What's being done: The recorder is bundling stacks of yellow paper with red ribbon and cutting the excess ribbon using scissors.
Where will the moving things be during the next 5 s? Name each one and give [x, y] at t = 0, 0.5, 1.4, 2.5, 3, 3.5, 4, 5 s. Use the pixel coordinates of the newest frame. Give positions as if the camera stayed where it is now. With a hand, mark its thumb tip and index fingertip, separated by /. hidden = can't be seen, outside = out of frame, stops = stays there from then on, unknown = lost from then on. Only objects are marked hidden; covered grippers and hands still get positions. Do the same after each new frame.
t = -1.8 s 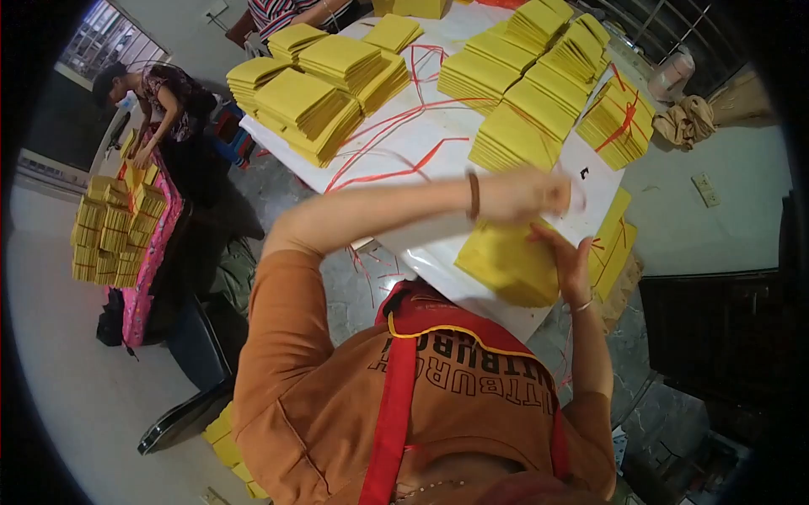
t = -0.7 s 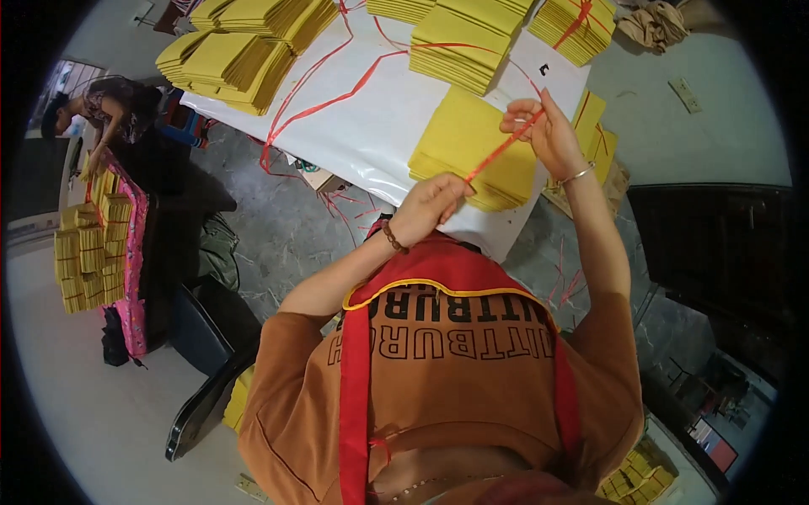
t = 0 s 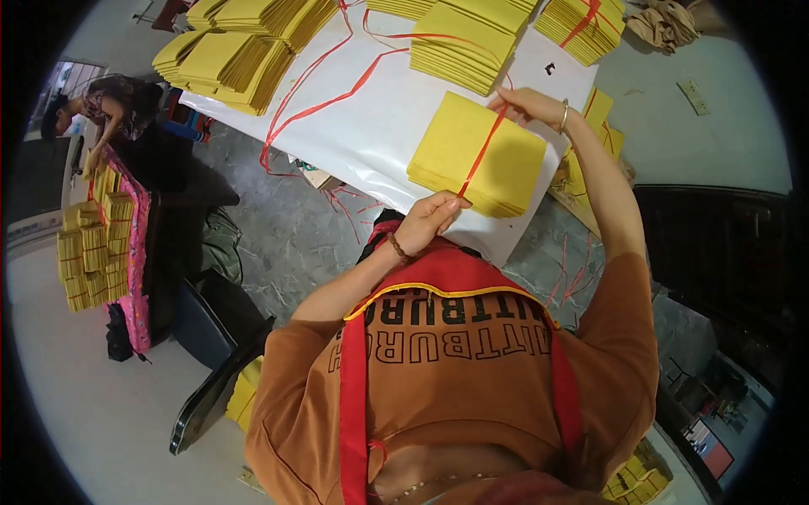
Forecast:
stack of yellow paper: [477, 154] [475, 170] [483, 189] [531, 260] [538, 259] [535, 253] [514, 245] [498, 221]
red ribbon: [485, 146] [479, 169] [483, 188] [455, 236] [471, 232] [468, 236] [456, 236] [482, 267]
left hand: [455, 200]/[467, 207] [441, 208]/[441, 213] [429, 198]/[436, 182] [469, 198]/[491, 191] [558, 170]/[590, 168] [531, 167]/[522, 149] [475, 171]/[486, 168] [485, 235]/[520, 170]
right hand: [499, 85]/[491, 108] [496, 168]/[487, 158] [510, 174]/[500, 172] [528, 153]/[513, 160] [491, 140]/[480, 152] [476, 144]/[463, 156] [491, 159]/[472, 170] [522, 176]/[495, 175]

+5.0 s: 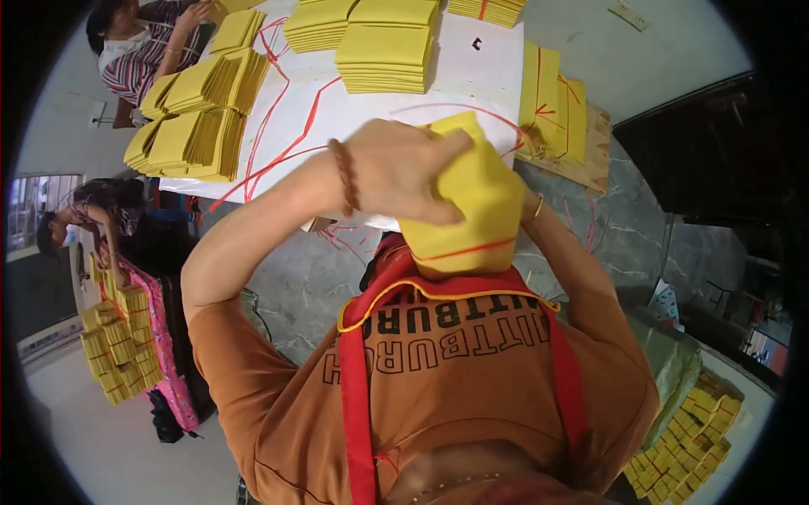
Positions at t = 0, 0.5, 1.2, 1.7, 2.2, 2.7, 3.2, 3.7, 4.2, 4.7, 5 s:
stack of yellow paper: [465, 202] [399, 132] [429, 137] [446, 139] [443, 142] [444, 145] [442, 143] stops
red ribbon: [465, 250] [360, 129] [411, 138] [443, 133] [444, 146] [446, 150] [445, 148] [428, 131] [423, 128] [419, 125] [427, 131]
left hand: [444, 216]/[459, 144] [329, 137]/[349, 128] [365, 147]/[373, 149] [397, 140]/[382, 142] [357, 113]/[364, 93] [423, 90]/[436, 70] [398, 128]/[397, 132] [400, 120]/[406, 116] [407, 116]/[426, 95] [390, 109]/[388, 116] [378, 126]/[375, 137]
right hand: [478, 153]/[454, 162] [497, 126]/[474, 123] [548, 131]/[532, 136] [474, 111]/[467, 120] [418, 117]/[421, 130] [411, 120]/[415, 127] [409, 124]/[408, 126] [421, 119]/[418, 119] [420, 119]/[423, 119] [422, 124]/[427, 124] [442, 134]/[451, 130]

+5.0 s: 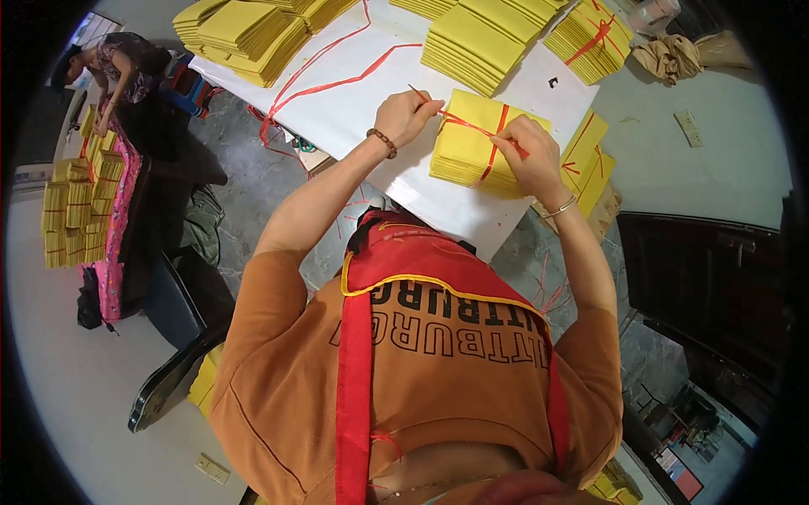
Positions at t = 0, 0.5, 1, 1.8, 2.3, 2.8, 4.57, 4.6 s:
red ribbon: [483, 131] [468, 120] [478, 115] [480, 119] [473, 121] [472, 121] [494, 136] [497, 135]
left hand: [441, 103]/[430, 112] [439, 102]/[429, 113] [470, 106]/[479, 103] [473, 121]/[470, 112] [463, 116]/[465, 111] [462, 117]/[462, 115] [430, 120]/[420, 107] [430, 115]/[426, 108]
right hand: [498, 141]/[507, 142] [478, 119]/[468, 120] [472, 121]/[471, 121] [478, 101]/[475, 108] [478, 119]/[486, 106] [476, 122]/[484, 112] [561, 157]/[538, 139] [559, 158]/[534, 141]

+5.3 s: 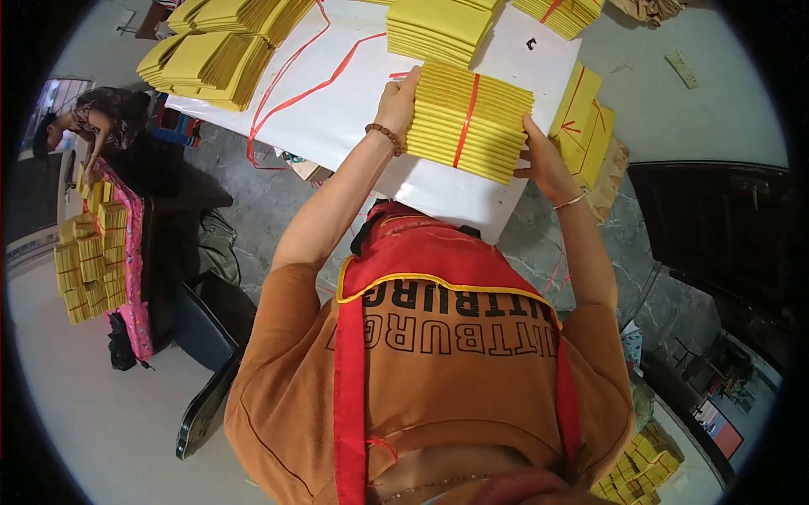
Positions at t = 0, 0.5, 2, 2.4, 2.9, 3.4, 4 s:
stack of yellow paper: [468, 121] [464, 127] [465, 125] [472, 102] [466, 107] [474, 117] [479, 107]
red ribbon: [468, 119] [462, 124] [464, 124] [486, 107] [462, 101] [477, 109] [484, 98]
left hand: [415, 67]/[422, 86] [431, 90]/[412, 78] [400, 76]/[412, 73] [435, 55]/[434, 36] [457, 76]/[443, 46] [462, 81]/[446, 68] [486, 73]/[450, 41]
right hand: [529, 115]/[503, 125] [523, 104]/[515, 94] [538, 119]/[517, 109] [535, 122]/[506, 104] [525, 120]/[545, 101] [513, 100]/[529, 84] [508, 88]/[531, 74]

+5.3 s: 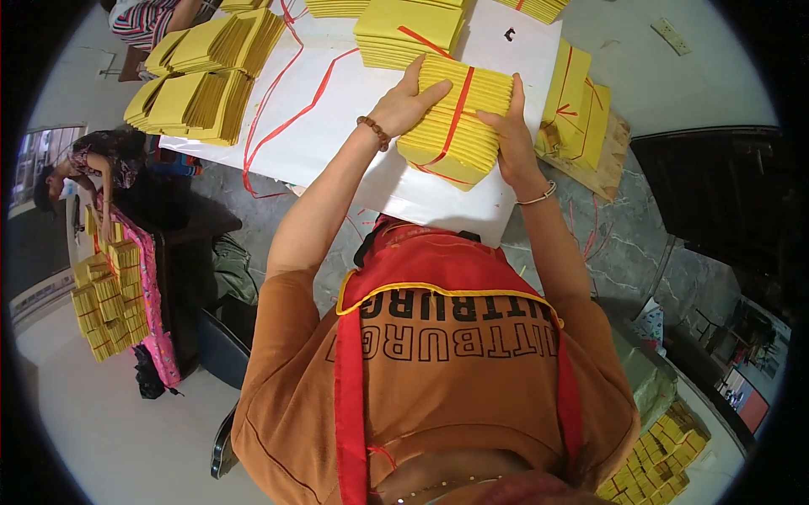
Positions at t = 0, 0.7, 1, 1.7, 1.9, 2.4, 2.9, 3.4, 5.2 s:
stack of yellow paper: [456, 120] [457, 122] [457, 122] [459, 128] [458, 131] [443, 133] [468, 124] [471, 89] [437, 114]
red ribbon: [459, 110] [459, 114] [459, 116] [463, 123] [460, 127] [447, 128] [487, 119] [464, 91] [436, 114]
left hand: [451, 86]/[418, 58] [453, 104]/[418, 64] [455, 105]/[419, 64] [410, 84]/[430, 75] [403, 86]/[425, 86] [388, 87]/[415, 88] [410, 89]/[430, 92] [374, 70]/[415, 64] [398, 93]/[407, 90]
right hand: [481, 114]/[510, 78] [482, 127]/[510, 80] [480, 120]/[510, 81] [516, 110]/[499, 96] [517, 115]/[492, 99] [488, 116]/[480, 98] [519, 115]/[493, 105] [537, 117]/[513, 102] [499, 103]/[475, 89]

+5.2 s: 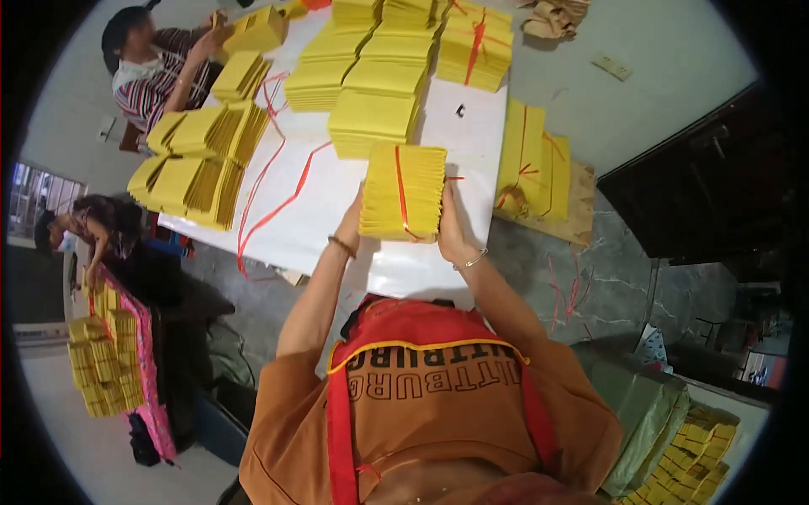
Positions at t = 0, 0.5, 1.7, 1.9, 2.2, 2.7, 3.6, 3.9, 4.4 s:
stack of yellow paper: [403, 192] [433, 172] [413, 187] [414, 188] [417, 183] [416, 183] [417, 185] [416, 184] [417, 178]
red ribbon: [402, 192] [451, 173] [417, 190] stops
left hand: [368, 177]/[377, 172] [384, 141]/[403, 161] [416, 239]/[406, 235] [424, 234]/[416, 232] [426, 233]/[419, 230] [416, 229]/[411, 230] [407, 227]/[400, 226] stops
right hand: [454, 174]/[434, 164] [480, 145]/[454, 145] [431, 181]/[442, 145] [435, 179]/[451, 144] [440, 221]/[458, 176] [430, 217]/[415, 185] [430, 217]/[415, 188] [431, 225]/[424, 209] [421, 226]/[416, 225]

